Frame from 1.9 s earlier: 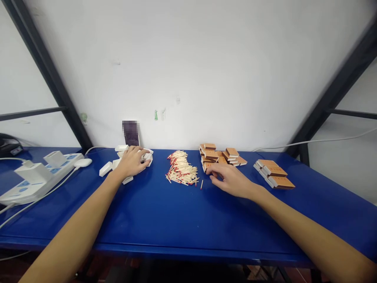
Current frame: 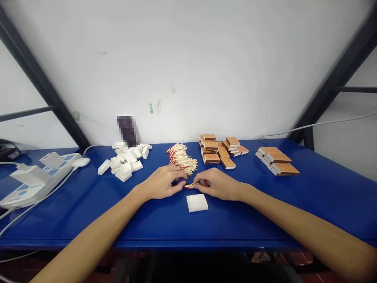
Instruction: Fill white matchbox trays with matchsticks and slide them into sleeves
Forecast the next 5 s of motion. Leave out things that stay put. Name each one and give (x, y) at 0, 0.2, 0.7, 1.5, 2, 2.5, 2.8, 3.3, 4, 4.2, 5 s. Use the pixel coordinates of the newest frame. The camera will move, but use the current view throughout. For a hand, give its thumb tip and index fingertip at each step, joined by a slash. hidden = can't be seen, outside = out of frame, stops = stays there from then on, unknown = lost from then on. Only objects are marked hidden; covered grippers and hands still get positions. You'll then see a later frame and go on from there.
left hand: (184, 182)/(187, 181) (184, 181)/(188, 180) (182, 182)/(187, 183) (184, 185)/(187, 186) (185, 188)/(188, 186) (186, 186)/(189, 187) (183, 185)/(188, 186) (185, 187)/(191, 188) (182, 175)/(185, 177) (173, 171)/(174, 172) (170, 176)/(172, 178)
right hand: (196, 186)/(195, 188) (197, 182)/(197, 184) (197, 182)/(198, 185) (200, 178)/(201, 181) (201, 176)/(202, 179) (202, 180)/(204, 182) (199, 184)/(200, 188) (200, 179)/(199, 180) stops

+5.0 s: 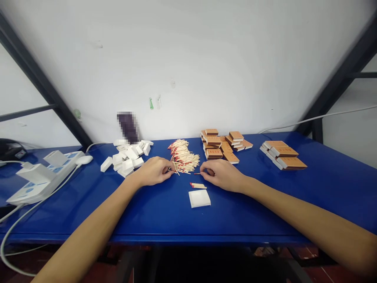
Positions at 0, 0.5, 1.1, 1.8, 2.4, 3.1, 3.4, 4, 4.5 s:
left hand: (171, 172)/(174, 174) (169, 169)/(176, 167) (172, 166)/(175, 168) (176, 165)/(179, 165) (193, 166)/(193, 166) (190, 170)/(194, 168) (170, 154)/(169, 161) (172, 171)/(173, 174) (177, 177)/(177, 180)
right hand: (203, 174)/(203, 176) (204, 174)/(204, 176) (203, 174)/(204, 176) (203, 174)/(204, 177) (197, 169)/(196, 172) (207, 171)/(205, 173) (200, 176)/(202, 175) stops

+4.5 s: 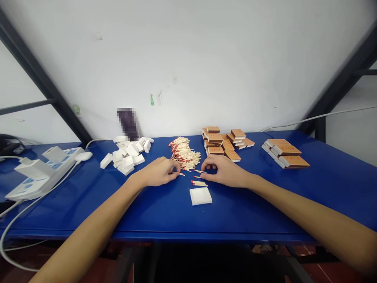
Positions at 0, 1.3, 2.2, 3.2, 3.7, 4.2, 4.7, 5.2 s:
left hand: (177, 174)/(178, 177) (186, 171)/(185, 173) (190, 169)/(201, 165) (191, 167)/(194, 168) (200, 172)/(194, 171) (185, 163)/(175, 170) (185, 173)/(177, 178) (186, 183)/(195, 185)
right hand: (201, 176)/(203, 173) (197, 189)/(199, 190) (199, 171)/(201, 174) (201, 172)/(198, 171) (198, 170)/(196, 168) (205, 174)/(207, 177) (201, 174)/(197, 171) (202, 174)/(201, 174)

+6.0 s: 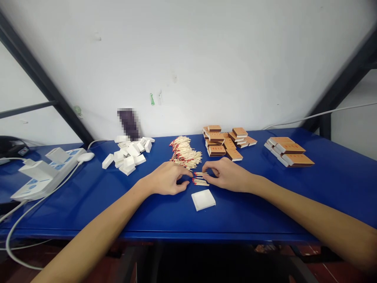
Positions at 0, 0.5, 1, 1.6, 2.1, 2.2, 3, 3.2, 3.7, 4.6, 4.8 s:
left hand: (186, 183)/(193, 180) (186, 183)/(194, 182) (195, 185)/(196, 173) (182, 165)/(181, 169) (173, 164)/(175, 164) (176, 166)/(180, 166) (180, 169)/(184, 169) (180, 170)/(183, 169) (188, 178)/(190, 177) (186, 178)/(194, 180) (184, 178)/(196, 180)
right hand: (203, 176)/(205, 177) (204, 175)/(205, 177) (200, 182)/(202, 177) (199, 187)/(199, 185) (198, 182)/(198, 183) (199, 174)/(195, 173) (198, 170)/(197, 171) (202, 169)/(201, 171) (204, 170)/(204, 172) (198, 180)/(200, 178) (202, 171)/(204, 171)

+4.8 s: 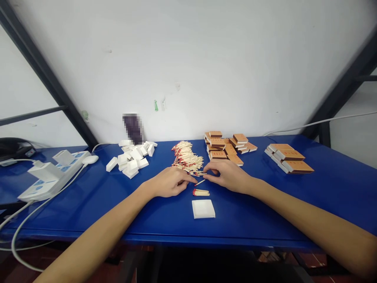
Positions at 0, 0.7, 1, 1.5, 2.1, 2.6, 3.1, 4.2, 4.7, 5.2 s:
left hand: (186, 183)/(197, 185) (186, 177)/(194, 176) (185, 178)/(194, 177) (186, 182)/(198, 178) (186, 184)/(197, 181) (186, 184)/(195, 180) (185, 180)/(188, 182) (186, 183)/(195, 179) stops
right hand: (204, 176)/(206, 176) (207, 175)/(208, 178) (205, 182)/(208, 186) (203, 180)/(205, 180) (207, 172)/(207, 174) (208, 172)/(208, 175) (207, 175)/(207, 178) (204, 180)/(205, 182) stops

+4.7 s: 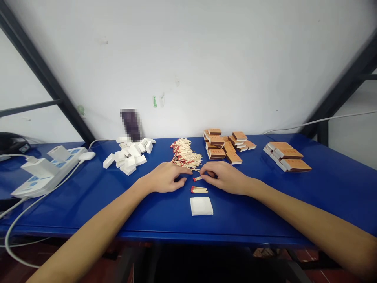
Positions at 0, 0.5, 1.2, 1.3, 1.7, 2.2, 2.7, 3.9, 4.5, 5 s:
left hand: (184, 180)/(193, 176) (184, 180)/(193, 176) (176, 169)/(178, 170) (176, 170)/(177, 171) (176, 171)/(178, 173) (181, 174)/(182, 177) (184, 174)/(186, 176) (177, 160)/(186, 160) (178, 171)/(183, 170) (173, 176)/(175, 172)
right hand: (203, 176)/(203, 179) (203, 177)/(205, 180) (202, 183)/(204, 186) (202, 184)/(204, 186) (202, 180)/(205, 183) (201, 179)/(204, 182) (203, 172)/(201, 174) (202, 171)/(203, 174) (203, 171)/(204, 174) (207, 172)/(208, 174)

